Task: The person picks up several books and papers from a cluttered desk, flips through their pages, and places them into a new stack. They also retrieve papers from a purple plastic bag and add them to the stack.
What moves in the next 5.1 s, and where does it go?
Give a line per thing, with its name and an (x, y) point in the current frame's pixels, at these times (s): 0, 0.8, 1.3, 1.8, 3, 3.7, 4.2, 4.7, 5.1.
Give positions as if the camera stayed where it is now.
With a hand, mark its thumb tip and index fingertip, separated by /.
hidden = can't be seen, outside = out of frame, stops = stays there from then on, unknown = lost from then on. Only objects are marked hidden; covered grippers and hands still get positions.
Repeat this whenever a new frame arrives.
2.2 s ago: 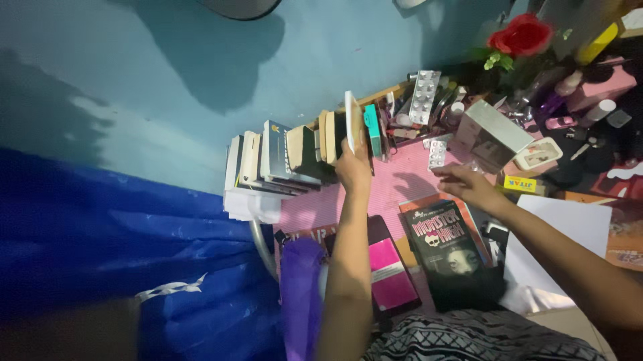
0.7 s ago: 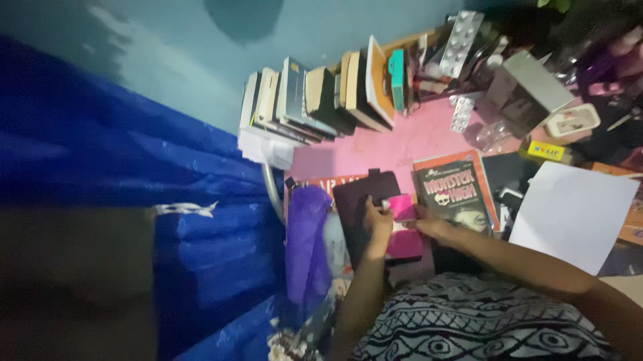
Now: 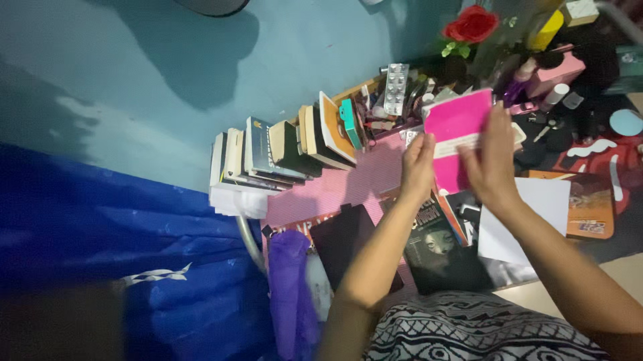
bright pink notebook: (459, 142) (384, 134) (331, 109) (346, 131) stops
dark brown leather notebook: (344, 244) (344, 244) (344, 244) (360, 253) (430, 152) (442, 170) (448, 173) (451, 176) (445, 181)
left hand: (429, 134)/(442, 134) (357, 131)/(358, 125) (329, 119)/(320, 101) (341, 229)/(325, 229) (385, 142)/(418, 127) (406, 149)/(436, 138) (440, 154)/(467, 142) (424, 238)/(426, 214) (404, 234)/(402, 214)
right hand: (459, 149)/(478, 120) (409, 122)/(402, 117) (412, 157)/(408, 145) (384, 253)/(383, 238) (452, 175)/(446, 128) (448, 188)/(441, 149) (487, 173)/(475, 141) (526, 147)/(514, 118) (543, 146)/(533, 123)

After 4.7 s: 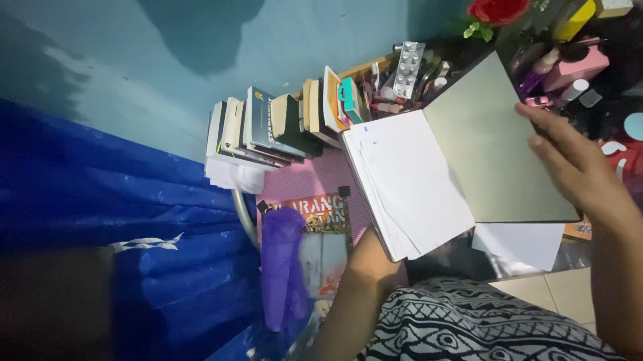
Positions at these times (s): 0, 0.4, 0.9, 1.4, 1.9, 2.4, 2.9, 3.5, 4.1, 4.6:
dark brown leather notebook: (452, 165) (445, 170) (439, 167) (462, 162) (441, 185) (427, 188) (430, 185) (423, 185) stops
left hand: (414, 227)/(419, 203) (394, 221)/(394, 200) (395, 149)/(423, 149) (423, 139)/(446, 144) (445, 181)/(418, 158) (390, 181)/(380, 163) (409, 180)/(394, 160) (386, 180)/(375, 166) (386, 181)/(377, 168) (392, 181)/(381, 166)
right hand: (531, 141)/(522, 109) (547, 141)/(539, 115) (518, 152)/(540, 102) (472, 176)/(488, 130) (451, 197)/(446, 163) (455, 186)/(454, 162) (428, 200)/(441, 165) (445, 185)/(442, 183) (436, 184)/(436, 185) (446, 190)/(441, 158)

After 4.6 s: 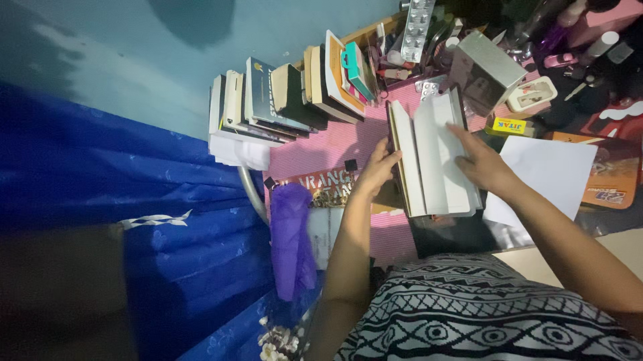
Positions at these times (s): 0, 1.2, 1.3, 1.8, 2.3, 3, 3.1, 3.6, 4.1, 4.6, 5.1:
dark brown leather notebook: (432, 155) (433, 155) (436, 155) (438, 155) (438, 155) (453, 125) (445, 121) (456, 115) (463, 125) (467, 120) (469, 114)
left hand: (399, 153)/(387, 138) (403, 152)/(390, 136) (409, 151)/(399, 134) (415, 151)/(405, 134) (423, 147)/(411, 136) (422, 154)/(411, 142) (424, 154)/(411, 139) (427, 156)/(417, 131) (435, 162)/(426, 137) (435, 159)/(427, 131) (437, 156)/(428, 128)
right hand: (455, 161)/(451, 127) (452, 153)/(448, 133) (446, 156)/(449, 131) (450, 166)/(451, 133) (439, 153)/(461, 118) (496, 124)/(497, 90) (484, 128)/(521, 73) (496, 61)/(526, 10) (505, 41)/outside (479, 47)/(481, 33) (475, 46)/(487, 22)

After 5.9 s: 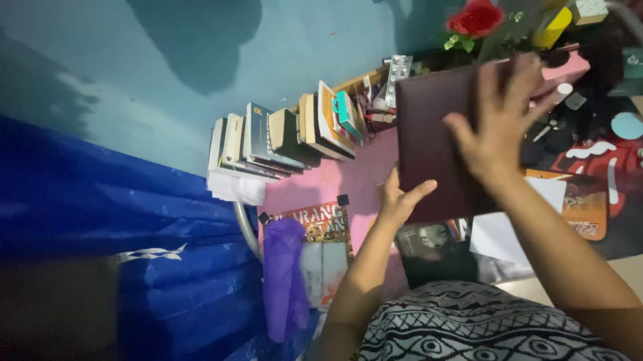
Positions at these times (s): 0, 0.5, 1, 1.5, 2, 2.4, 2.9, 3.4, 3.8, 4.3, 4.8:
dark brown leather notebook: (454, 142) (420, 120) (432, 120) (423, 120) (441, 150) (471, 150) (401, 140) (372, 135) (231, 149) (227, 133) (254, 140)
left hand: (431, 182)/(417, 156) (393, 164)/(383, 142) (408, 151)/(379, 133) (372, 158)/(391, 138) (414, 169)/(425, 161) (429, 162)/(429, 158) (419, 139)/(411, 135) (343, 154)/(329, 138) (212, 167)/(179, 150) (206, 143)/(183, 126) (238, 134)/(219, 119)
right hand: (448, 120)/(492, 69) (473, 146)/(497, 107) (471, 163)/(488, 124) (430, 194)/(417, 159) (442, 152)/(441, 113) (496, 117)/(511, 83) (439, 172)/(435, 150) (368, 205)/(350, 186) (309, 146)/(298, 132) (295, 167)/(276, 150) (307, 162)/(283, 146)

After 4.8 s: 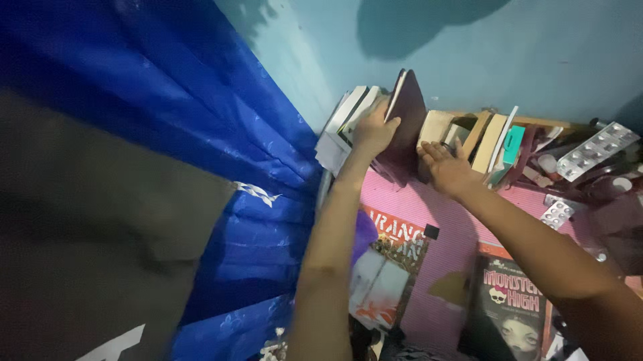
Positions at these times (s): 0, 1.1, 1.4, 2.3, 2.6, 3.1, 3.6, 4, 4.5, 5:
dark brown leather notebook: (402, 128) (455, 163) stops
purple plastic bag: (363, 236) (363, 236) (363, 236) (363, 236) (338, 277) (469, 227) (617, 254) (624, 277) (635, 280) outside
left hand: (400, 117)/(392, 91) (528, 256)/(513, 232) (571, 326)/(571, 310) (404, 257)/(400, 249) (360, 254)/(343, 241) (422, 191)/(419, 182) (556, 188)/(557, 189) (540, 198)/(543, 194) (572, 262)/(578, 260) (575, 260)/(571, 250)
right hand: (436, 178)/(421, 149) (516, 234)/(517, 211) (560, 310)/(555, 288) (524, 345)/(518, 315) (522, 343)/(515, 314) (533, 312)/(540, 259) outside outside outside outside

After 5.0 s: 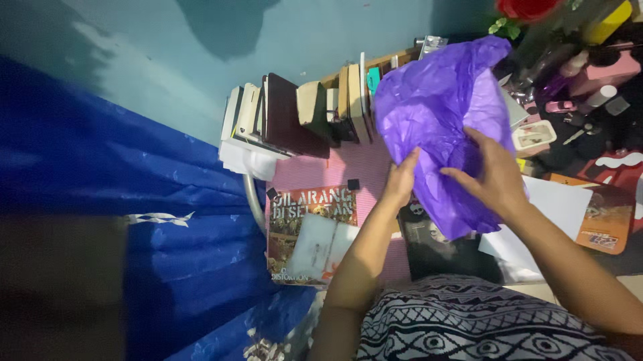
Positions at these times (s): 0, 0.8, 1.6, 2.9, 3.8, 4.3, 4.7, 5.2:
purple plastic bag: (447, 135) (475, 176) (433, 184) (437, 182) (436, 191) (431, 191) (431, 191) (432, 180)
white papers: hidden hidden hidden hidden (416, 189) (426, 180) (418, 173) (425, 178)
left hand: (414, 150)/(416, 145) (446, 177)/(438, 155) (410, 171)/(410, 163) (390, 180)/(385, 169) (382, 198)/(374, 189) (370, 186)/(377, 181) (361, 174)/(370, 167) (354, 164)/(359, 160)
right hand: (450, 169)/(466, 133) (467, 166)/(457, 157) (466, 183)/(455, 155) (431, 217)/(432, 198) (446, 219)/(421, 176) (420, 175)/(416, 144) (427, 180)/(427, 154) (443, 189)/(437, 173)

